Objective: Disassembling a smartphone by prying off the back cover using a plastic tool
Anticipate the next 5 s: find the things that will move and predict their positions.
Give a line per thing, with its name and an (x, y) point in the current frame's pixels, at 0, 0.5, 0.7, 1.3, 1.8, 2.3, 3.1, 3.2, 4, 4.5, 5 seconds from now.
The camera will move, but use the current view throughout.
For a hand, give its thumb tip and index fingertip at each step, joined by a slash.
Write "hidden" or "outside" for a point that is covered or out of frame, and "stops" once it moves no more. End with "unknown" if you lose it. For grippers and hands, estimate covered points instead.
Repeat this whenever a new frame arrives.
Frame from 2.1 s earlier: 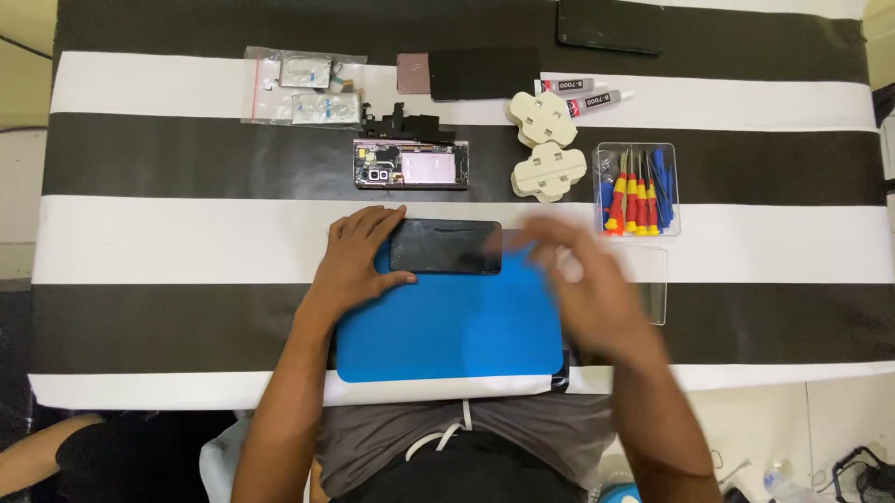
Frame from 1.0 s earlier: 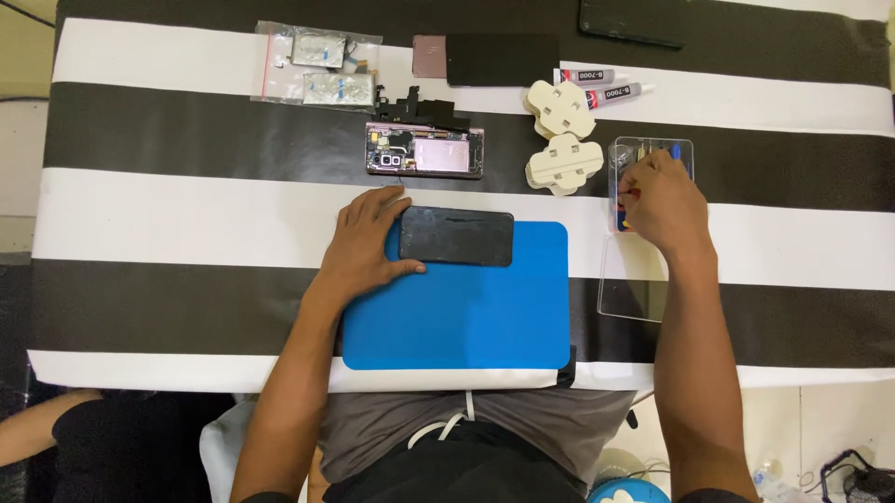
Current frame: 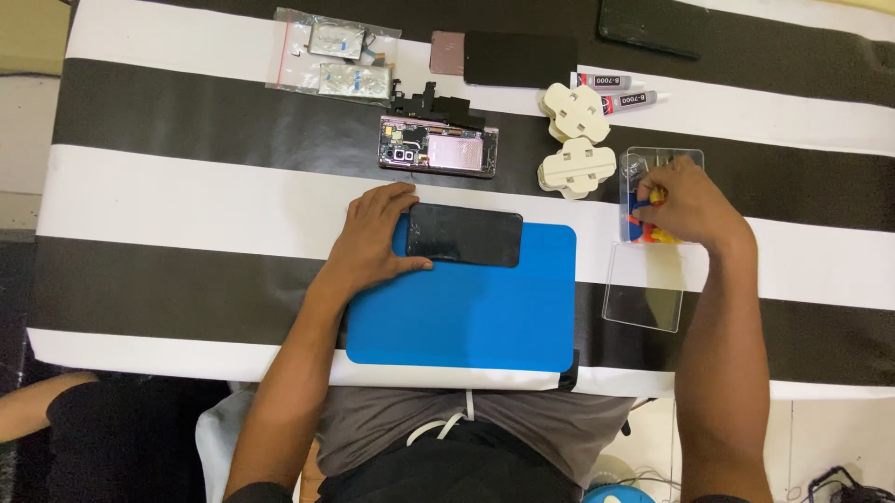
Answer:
blue smartphone with cracked screen: (464, 235) (464, 233) (463, 232) (458, 220) (443, 212) (401, 199) (395, 199) (391, 197) (386, 195) (388, 197) (394, 199)
blue plastic pry pick: (639, 207) (665, 189) (646, 190) (514, 192) (520, 202) (482, 232) (457, 249) (459, 250) (463, 255) stops
left hand: (432, 266)/(419, 198) (428, 265)/(418, 196) (425, 262)/(416, 194) (422, 238)/(417, 177) (445, 196)/(372, 179) (403, 181)/(365, 143) (410, 181)/(329, 145) (405, 178)/(322, 147) (402, 172)/(307, 149) (415, 177)/(307, 150) (423, 179)/(319, 146)
right hand: (640, 216)/(642, 205) (662, 196)/(674, 190) (641, 197)/(644, 171) (514, 190)/(511, 187) (519, 197)/(522, 188) (478, 230)/(478, 223) (457, 246)/(442, 237) (457, 251)/(447, 241) (457, 251)/(454, 250) stops

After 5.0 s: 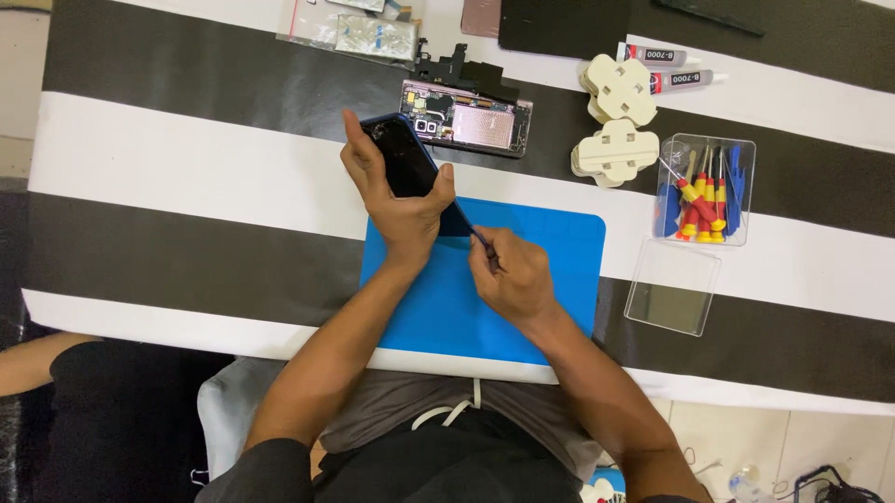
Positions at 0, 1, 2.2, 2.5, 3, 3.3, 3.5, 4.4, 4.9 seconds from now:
blue smartphone with cracked screen: (417, 176) (434, 187) (416, 163) (433, 172) (476, 171) (460, 156) (460, 156) (457, 155) (449, 155)
blue plastic pry pick: (484, 243) (484, 232) (503, 207) (501, 205) hidden hidden hidden hidden hidden
left hand: (451, 156)/(336, 111) (421, 156)/(365, 120) (444, 155)/(347, 116) (434, 146)/(393, 123) (480, 201)/(464, 128) (464, 190)/(438, 106) (460, 195)/(432, 109) (461, 188)/(420, 104) (461, 172)/(398, 106)
right hand: (480, 236)/(474, 241) (479, 225)/(475, 231) (499, 208)/(497, 203) (515, 203)/(517, 179) (555, 188)/(538, 161) (519, 201)/(522, 175) (496, 224)/(515, 194) (531, 195)/(527, 180) (519, 196)/(520, 161)

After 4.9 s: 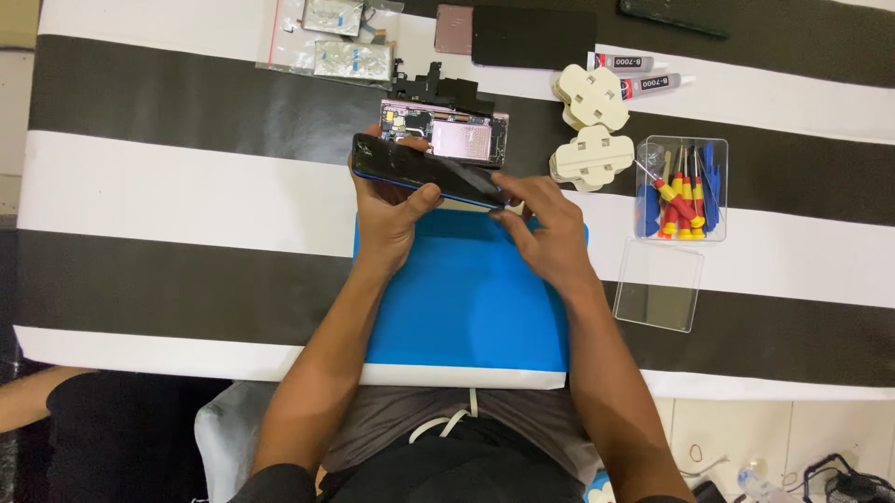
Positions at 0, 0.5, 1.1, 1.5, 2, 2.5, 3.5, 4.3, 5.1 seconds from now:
blue smartphone with cracked screen: (428, 172) (425, 177) (425, 180) (438, 163) (400, 177) (402, 180) (395, 202) (390, 193) (376, 189)
blue plastic pry pick: hidden hidden hidden hidden (497, 196) (489, 197) (478, 216) (454, 239) (454, 250)
left hand: (440, 187)/(375, 127) (439, 182)/(375, 140) (377, 175)/(372, 150) (374, 174)/(382, 142) (420, 184)/(399, 147) (424, 195)/(394, 138) (380, 180)/(401, 154) (394, 168)/(337, 140) (390, 164)/(310, 154)
right hand: (498, 207)/(496, 173) (500, 199)/(487, 185) (497, 198)/(486, 186) (508, 195)/(501, 190) (490, 210)/(497, 187) (484, 206)/(496, 188) (479, 217)/(468, 206) (453, 244)/(451, 246) (444, 250)/(449, 252)

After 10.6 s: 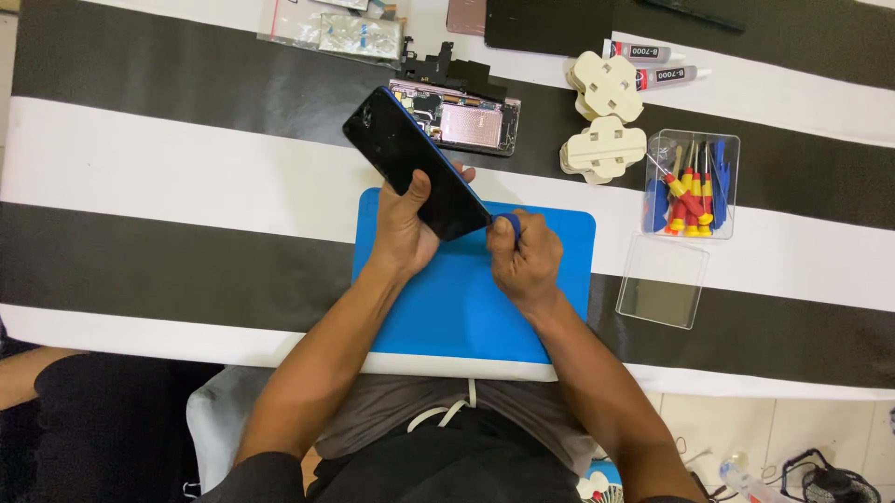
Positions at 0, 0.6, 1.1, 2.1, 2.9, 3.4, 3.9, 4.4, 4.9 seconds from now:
blue smartphone with cracked screen: (417, 163) (415, 168) (415, 170) (432, 177) (413, 166) (401, 161) (394, 162) (391, 164) (391, 169)
blue plastic pry pick: (508, 224) (500, 221) (496, 216) (494, 208) (487, 222) (496, 213) (484, 227) stops
left hand: (422, 167)/(433, 157) (449, 166)/(440, 163) (456, 171)/(443, 165) (467, 191)/(452, 184) (446, 171)/(427, 177) (425, 154)/(411, 171) (418, 151)/(404, 172) (425, 155)/(403, 175) (429, 158)/(405, 177)
right hand: (509, 217)/(502, 237) (500, 216)/(493, 237) (492, 214)/(492, 233) (493, 203)/(494, 226) (494, 214)/(477, 213) (494, 217)/(493, 209) (482, 229)/(484, 233) (479, 227)/(480, 240) (476, 229)/(480, 240)

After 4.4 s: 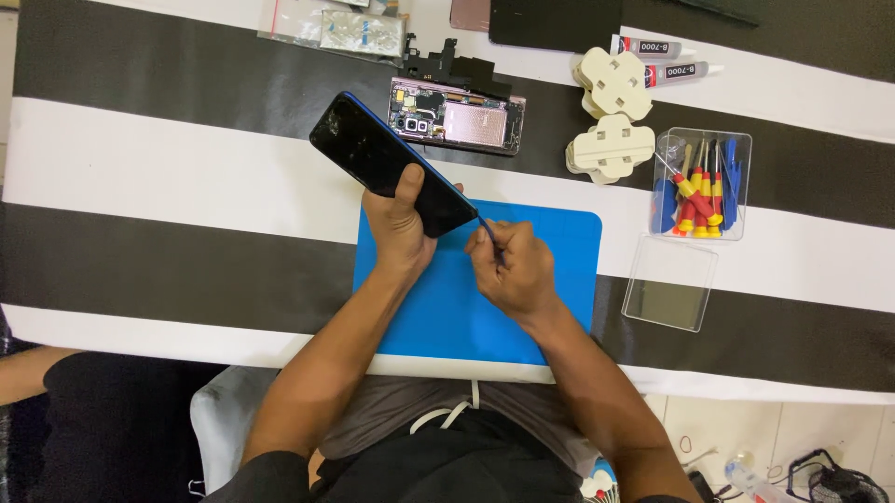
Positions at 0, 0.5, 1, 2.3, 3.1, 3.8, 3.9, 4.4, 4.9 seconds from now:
blue smartphone with cracked screen: (393, 165) (393, 170) (397, 172) (391, 174) (358, 216) (362, 215) (362, 215) (380, 191) (403, 180)
blue plastic pry pick: (487, 229) (485, 230) (483, 227) (458, 234) (413, 294) (400, 299) (400, 299) (461, 243) (466, 227)
left hand: (427, 156)/(405, 175) (432, 159)/(407, 178) (448, 168)/(418, 188) (357, 160)/(402, 165) (334, 191)/(383, 201) (350, 176)/(388, 206) (349, 174)/(387, 206) (347, 194)/(378, 187) (402, 172)/(398, 178)
right hand: (483, 228)/(484, 241) (480, 229)/(484, 241) (480, 228)/(488, 241) (458, 240)/(465, 246) (425, 294)/(431, 300) (407, 304)/(411, 312) (407, 303)/(411, 311) (456, 246)/(460, 249) (466, 226)/(466, 236)

